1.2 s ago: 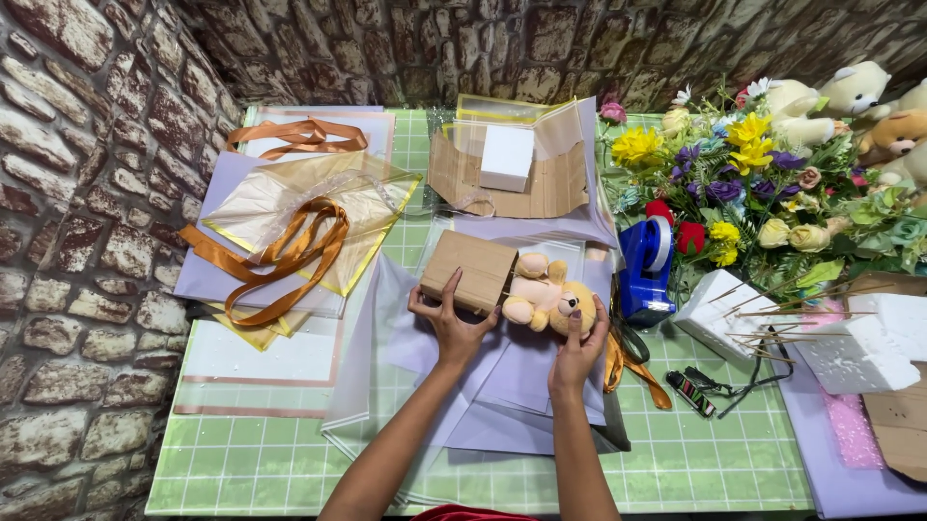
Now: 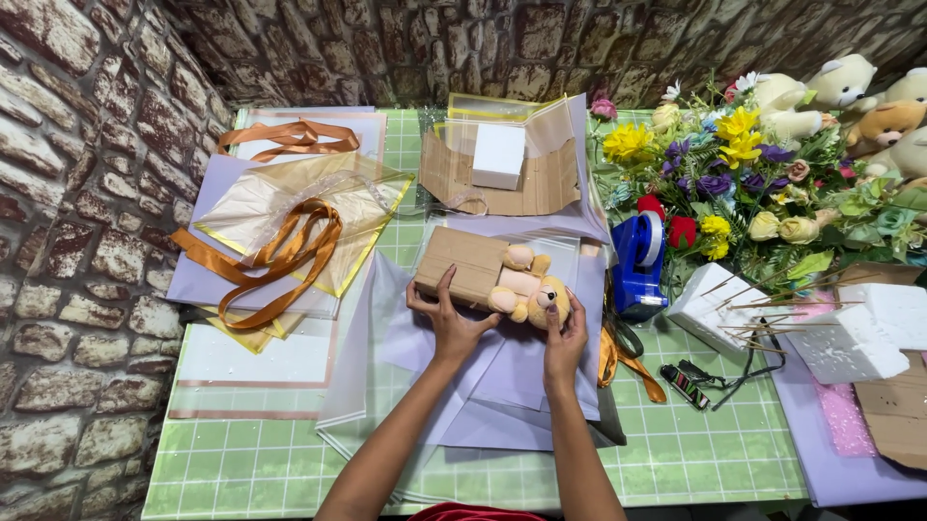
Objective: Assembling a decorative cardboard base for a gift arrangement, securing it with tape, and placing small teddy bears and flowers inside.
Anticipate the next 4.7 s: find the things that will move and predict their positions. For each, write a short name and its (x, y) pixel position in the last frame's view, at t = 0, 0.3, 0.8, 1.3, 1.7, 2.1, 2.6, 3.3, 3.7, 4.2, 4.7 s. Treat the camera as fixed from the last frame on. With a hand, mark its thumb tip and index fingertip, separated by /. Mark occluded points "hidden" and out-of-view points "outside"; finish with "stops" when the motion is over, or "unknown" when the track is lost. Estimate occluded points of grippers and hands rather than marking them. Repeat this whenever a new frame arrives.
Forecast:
small tan teddy bear: (530, 289) (528, 283) (525, 283) (525, 279) (529, 269) stops
purple artificial rose: (714, 185) (714, 185) (714, 185) (714, 185) (714, 185) (714, 185) (714, 185) (714, 185) (701, 193) (793, 136) (613, 209)
left hand: (506, 317)/(454, 268) (503, 307)/(451, 267) (467, 293)/(423, 266) (454, 292)/(409, 271) (452, 291)/(413, 275) (460, 293)/(449, 275) (464, 292)/(451, 275) (490, 319)/(488, 317) (536, 320)/(539, 298) (517, 310)/(527, 294) (585, 267)/(598, 264)
right hand: (554, 304)/(568, 290) (547, 308)/(567, 291) (550, 311)/(571, 295) (551, 313)/(577, 295) (551, 313)/(580, 293) (589, 299)/(590, 286) (718, 201)/(746, 186) (704, 204)/(700, 209) (695, 204)/(716, 193) (767, 139)/(810, 137) (605, 229)/(618, 198)

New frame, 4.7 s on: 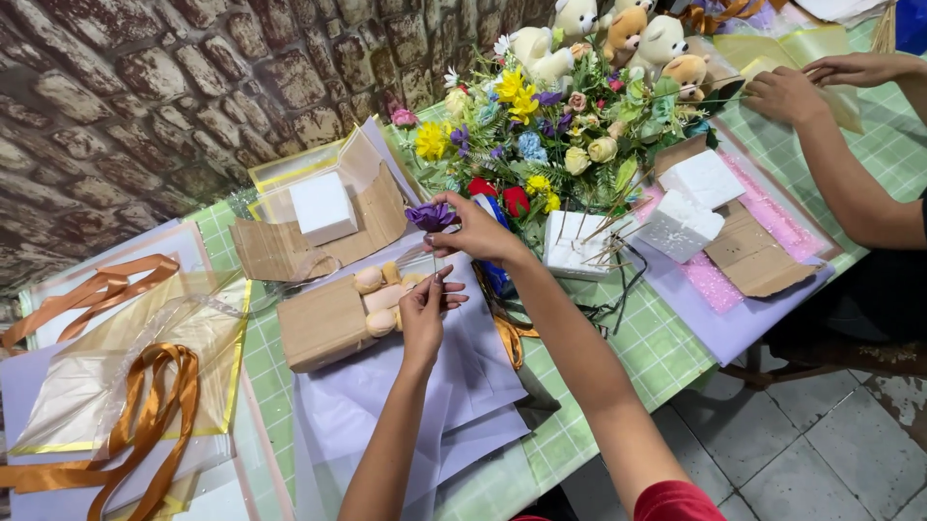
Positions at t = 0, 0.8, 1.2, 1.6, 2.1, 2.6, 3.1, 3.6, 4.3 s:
purple artificial rose: (430, 216) (412, 218) (414, 219) (416, 214) (432, 213) (411, 236) (389, 306) (359, 319) (355, 320)
purple artificial rose: (547, 98) (547, 98) (547, 98) (565, 89) (460, 193) (452, 215) (427, 292) (432, 302) (391, 304)
left hand: (437, 277)/(450, 267) (427, 273)/(440, 264) (428, 273)/(440, 266) (432, 269)/(442, 259) (451, 270)/(456, 258) (439, 292)/(449, 283) (417, 361)/(422, 356) (410, 371)/(405, 354) (401, 373)/(378, 352)
right hand: (433, 236)/(431, 203) (541, 158)/(544, 142) (541, 157)/(550, 147) (544, 133)/(542, 110) (451, 231)/(449, 216) (441, 265)/(454, 234) (406, 346)/(409, 335) (404, 351)/(404, 339) (446, 333)/(443, 325)

